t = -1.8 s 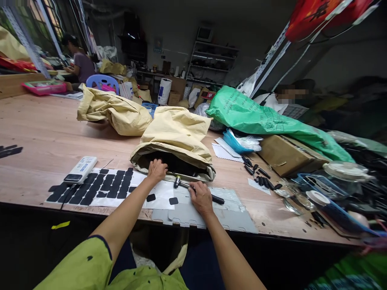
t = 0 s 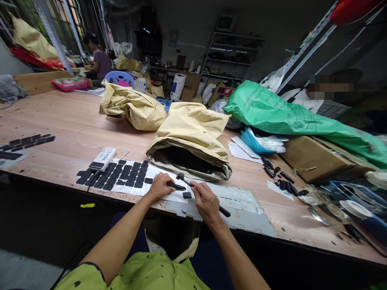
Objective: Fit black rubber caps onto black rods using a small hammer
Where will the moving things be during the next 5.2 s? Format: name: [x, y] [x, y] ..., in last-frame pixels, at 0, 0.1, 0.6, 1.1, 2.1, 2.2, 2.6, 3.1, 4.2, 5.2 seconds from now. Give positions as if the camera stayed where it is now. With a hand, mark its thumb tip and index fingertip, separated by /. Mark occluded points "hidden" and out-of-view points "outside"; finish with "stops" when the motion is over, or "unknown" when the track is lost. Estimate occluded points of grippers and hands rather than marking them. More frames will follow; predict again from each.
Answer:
small hammer with black handle: [201, 194] [200, 196] [204, 202] [211, 191] [210, 189] [210, 190] [210, 189] [211, 190] [204, 195] [201, 202]
black rod: hidden hidden hidden hidden hidden hidden [181, 159] [174, 184] stops
left hand: [175, 188]/[175, 185] [174, 189]/[175, 185] [174, 188]/[174, 186] [176, 190]/[177, 184] [190, 163]/[186, 160] [189, 160]/[186, 158] [182, 163]/[182, 161] [176, 186]/[176, 184] stops
right hand: [195, 187]/[191, 182] [193, 190]/[188, 184] [196, 194]/[191, 188] [203, 185]/[199, 182] [202, 185]/[200, 181] [202, 185]/[200, 181] [203, 185]/[200, 181] [202, 185]/[200, 181] [199, 187]/[195, 185] [195, 193]/[192, 191]

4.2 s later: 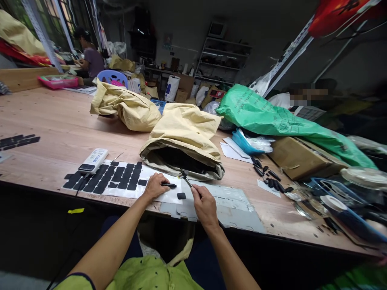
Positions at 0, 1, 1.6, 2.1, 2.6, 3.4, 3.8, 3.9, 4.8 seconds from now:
small hammer with black handle: [198, 196] [195, 203] [192, 201] [194, 202] [203, 197] [203, 191] stops
black rod: [167, 184] [169, 186] [168, 186] [168, 186] [168, 186] [167, 184] [171, 190] [175, 211] hidden
left hand: [168, 188]/[170, 185] [170, 189]/[171, 185] [170, 191]/[171, 186] [170, 191]/[171, 186] [169, 190]/[170, 186] [170, 186]/[170, 186] [173, 193]/[172, 194] [177, 214]/[177, 215] [190, 168]/[185, 167]

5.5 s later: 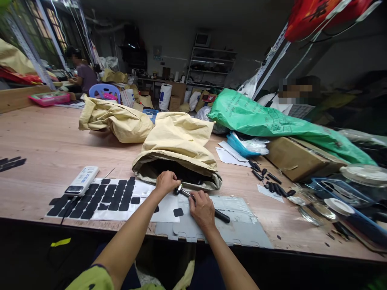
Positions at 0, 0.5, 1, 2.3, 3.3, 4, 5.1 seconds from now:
small hammer with black handle: [202, 204] [202, 204] [197, 212] [199, 205] [199, 198] stops
black rod: [178, 181] [164, 201] [164, 200] [164, 201] [174, 266] hidden hidden
left hand: [177, 183]/[177, 182] [168, 204]/[167, 199] [166, 203]/[166, 199] [166, 204]/[166, 201] [174, 269]/[175, 265] [174, 178]/[173, 175] [170, 173]/[168, 172]
right hand: [192, 197]/[191, 194] [191, 197]/[191, 193] [186, 201]/[183, 199] [189, 195]/[185, 190] stops

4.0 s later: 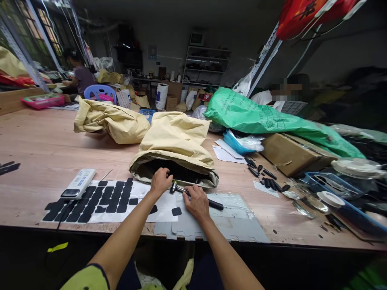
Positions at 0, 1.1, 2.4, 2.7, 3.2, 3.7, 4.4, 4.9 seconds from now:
small hammer with black handle: [197, 197] [196, 197] [187, 218] [190, 221] [195, 222] [199, 203] stops
black rod: hidden hidden [162, 201] [162, 201] [162, 203] [162, 204] [170, 251] hidden
left hand: [172, 177]/[171, 174] [168, 173]/[166, 172] [166, 207]/[164, 202] [166, 207]/[164, 202] [166, 206]/[164, 204] [165, 207]/[164, 204] [171, 256]/[171, 246] [170, 194]/[170, 190]
right hand: [185, 192]/[185, 190] [186, 193]/[185, 190] [178, 207]/[175, 204] [178, 209]/[175, 204] [184, 210]/[181, 204] [188, 196]/[187, 193] stops

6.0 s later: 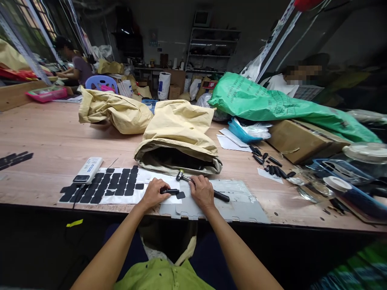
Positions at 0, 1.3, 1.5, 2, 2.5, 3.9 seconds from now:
small hammer with black handle: [203, 187] [196, 205] [199, 203] [205, 190] [202, 186] [202, 187]
left hand: [169, 194]/[170, 191] [171, 192]/[170, 190] [171, 192]/[170, 190] [170, 192]/[170, 190] [170, 187]/[170, 190] [169, 186]/[169, 192]
right hand: [191, 181]/[191, 179] [186, 194]/[183, 192] [189, 194]/[186, 190] [193, 182]/[192, 180] [192, 180]/[191, 178] [174, 186]/[176, 194]

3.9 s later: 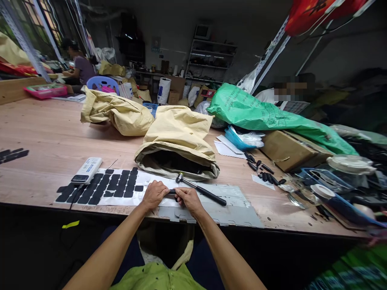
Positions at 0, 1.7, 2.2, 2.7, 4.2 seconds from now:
small hammer with black handle: [201, 190] [201, 191] [202, 190] [202, 190] [193, 211]
left hand: [168, 189]/[168, 195] [169, 162]/[168, 163] unknown
right hand: [174, 188]/[175, 197] [194, 184]/[193, 182] [194, 184]/[193, 182] [191, 186]/[192, 183] [186, 201]/[181, 192]

